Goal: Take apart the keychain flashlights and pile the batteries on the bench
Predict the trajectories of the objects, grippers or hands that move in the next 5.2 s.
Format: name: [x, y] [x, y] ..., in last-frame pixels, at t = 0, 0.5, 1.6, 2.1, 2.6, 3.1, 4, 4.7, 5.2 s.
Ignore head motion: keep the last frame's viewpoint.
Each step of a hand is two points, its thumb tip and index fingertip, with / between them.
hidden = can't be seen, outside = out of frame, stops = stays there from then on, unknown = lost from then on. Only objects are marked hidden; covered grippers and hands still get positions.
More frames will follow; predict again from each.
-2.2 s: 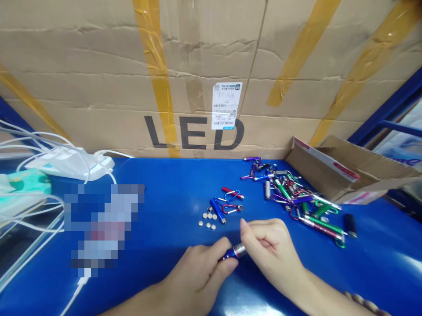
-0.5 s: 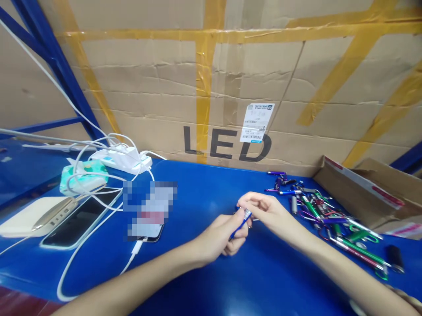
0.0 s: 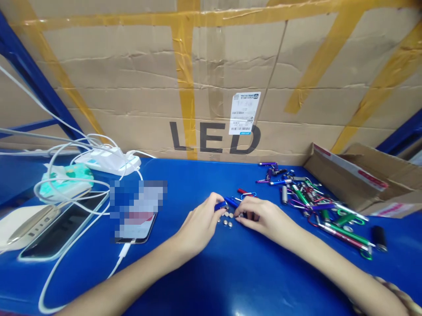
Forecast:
blue keychain flashlight: [220, 206] [219, 216] [245, 190] [239, 203] [235, 195] stops
silver keychain flashlight: [284, 194] [284, 194] [284, 194] [284, 194] [284, 194] [284, 194] [284, 194] [279, 184] [254, 205]
left hand: [224, 209]/[227, 207] [223, 220]/[223, 206] [220, 203]/[225, 199] [220, 207]/[227, 204] [224, 212]/[229, 207] [224, 213]/[227, 205] [230, 211]/[231, 209] [229, 214]/[233, 211] [242, 220]/[240, 207]
right hand: [239, 218]/[236, 219] [231, 215]/[224, 208] [240, 194]/[235, 194] [244, 204]/[240, 197] [236, 201]/[230, 187] [263, 212]/[257, 197] [293, 181]/[292, 176] [278, 181]/[271, 178] [256, 188]/[248, 203]

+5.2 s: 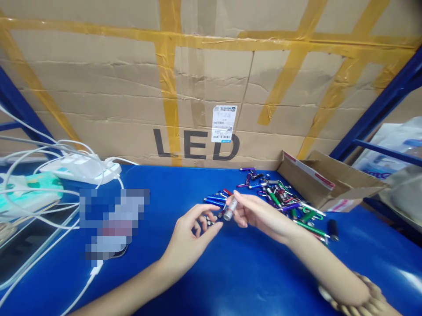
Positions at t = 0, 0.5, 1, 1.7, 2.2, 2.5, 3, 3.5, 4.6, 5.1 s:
silver keychain flashlight: [231, 208] [215, 208] [235, 194] stops
purple keychain flashlight: hidden hidden hidden hidden [224, 229] [207, 226] [200, 225] [199, 224] [200, 225] [201, 222]
purple carabiner with end cap: hidden hidden hidden hidden [228, 215] [221, 214] [220, 226] [221, 219] [222, 218] [215, 220]
left hand: [220, 222]/[219, 211] [212, 212]/[213, 204] [213, 217]/[211, 208] [214, 219]/[213, 213] [226, 231]/[227, 221] [220, 220]/[220, 232] [216, 215]/[218, 228] [212, 216]/[213, 221] [215, 217]/[215, 220] [215, 209]/[216, 219]
right hand: [231, 192]/[225, 207] [220, 207]/[213, 204] [254, 183]/[250, 185] [275, 184]/[276, 186] [232, 203]/[222, 202] [224, 214]/[215, 209] [219, 220]/[207, 216] [220, 226]/[212, 215] [226, 213]/[215, 209] [219, 231]/[211, 217]

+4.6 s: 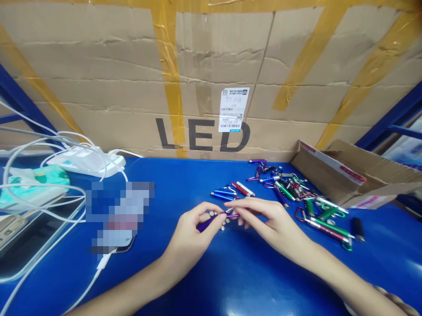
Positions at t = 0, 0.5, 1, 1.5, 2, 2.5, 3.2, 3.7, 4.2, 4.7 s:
purple keychain flashlight: [208, 224] [209, 220] [207, 227] [213, 225] [210, 218] [212, 220] stops
purple carabiner with end cap: [232, 216] [225, 218] [227, 216] [235, 218] [231, 221] [230, 222] [232, 230] [229, 227] [233, 220] [232, 218]
left hand: [225, 215]/[224, 217] [225, 208]/[226, 217] [226, 215]/[224, 212] [225, 218]/[227, 233] [216, 216]/[222, 212] [219, 218]/[222, 215] [227, 226]/[226, 220] [218, 217]/[224, 210] [220, 222]/[227, 213] [223, 223]/[225, 216]
right hand: [237, 211]/[225, 206] [229, 231]/[220, 214] [231, 216]/[217, 208] [233, 219]/[227, 214] [227, 228]/[221, 228] [227, 226]/[223, 236] [230, 228]/[231, 240] [230, 222]/[218, 207] [225, 233]/[225, 236] [233, 217]/[228, 217]

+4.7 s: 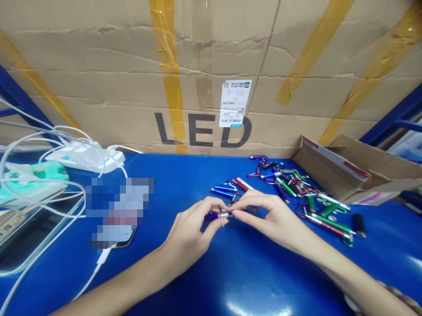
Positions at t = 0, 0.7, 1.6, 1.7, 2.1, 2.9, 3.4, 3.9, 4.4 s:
purple keychain flashlight: [215, 216] [215, 212] [210, 211] [210, 212] [215, 219] [210, 212] [210, 212] [211, 213] [225, 222]
purple carabiner with end cap: [233, 214] [235, 210] [234, 209] [235, 211] [235, 220] [237, 208] [230, 204] [230, 207] [240, 206]
left hand: [224, 219]/[225, 212] [220, 213]/[225, 211] [218, 208]/[222, 210] [218, 209]/[224, 211] [223, 217]/[230, 219] [219, 208]/[223, 214] [218, 207]/[221, 214] [220, 211]/[222, 217] [228, 221]/[232, 230]
right hand: [233, 212]/[228, 213] [231, 213]/[227, 205] [232, 214]/[222, 202] [231, 217]/[221, 202] [229, 227]/[223, 222] [231, 214]/[223, 200] [234, 207]/[222, 202] [233, 207]/[223, 210] [234, 207]/[224, 190]

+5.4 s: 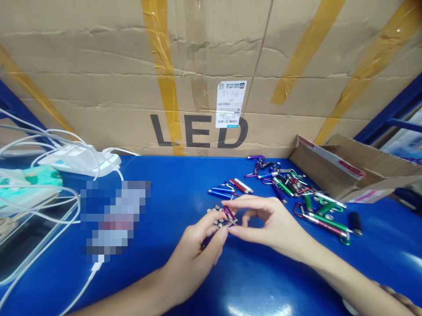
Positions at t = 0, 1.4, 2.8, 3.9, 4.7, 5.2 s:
purple keychain flashlight: [211, 236] [217, 235] [209, 222] [211, 219] [205, 223] [206, 226]
left hand: [228, 227]/[234, 222] [223, 234]/[227, 241] [215, 213]/[222, 208] [216, 219]/[224, 217] [216, 214]/[219, 219] [217, 217]/[219, 222]
right hand: [230, 227]/[220, 205] [225, 229]/[216, 213] [230, 217]/[220, 193] [232, 233]/[219, 213] [230, 224]/[215, 204] [230, 228]/[214, 214]

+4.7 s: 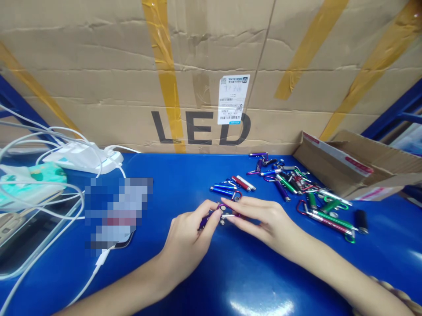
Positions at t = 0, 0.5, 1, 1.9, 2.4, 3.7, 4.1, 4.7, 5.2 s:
purple keychain flashlight: [207, 219] [208, 223] [209, 222] [211, 221] [217, 222] [228, 236] [225, 222] [217, 209] [223, 207]
purple carabiner with end cap: [226, 212] [228, 218] [226, 218] [224, 209] [224, 206] [244, 183] hidden hidden hidden
left hand: [218, 211]/[221, 215] [219, 214]/[221, 219] [218, 214]/[220, 219] [222, 215]/[216, 221] [225, 221]/[224, 223] [229, 237]/[237, 233] [220, 223]/[236, 220] [217, 201]/[216, 194] [219, 205]/[219, 200]
right hand: [232, 221]/[217, 201] [232, 225]/[216, 211] [229, 223]/[218, 211] [230, 219]/[220, 212] [230, 216]/[220, 210] [250, 184]/[240, 179] [261, 181]/[247, 173] [258, 181]/[248, 177] [240, 204]/[227, 191]

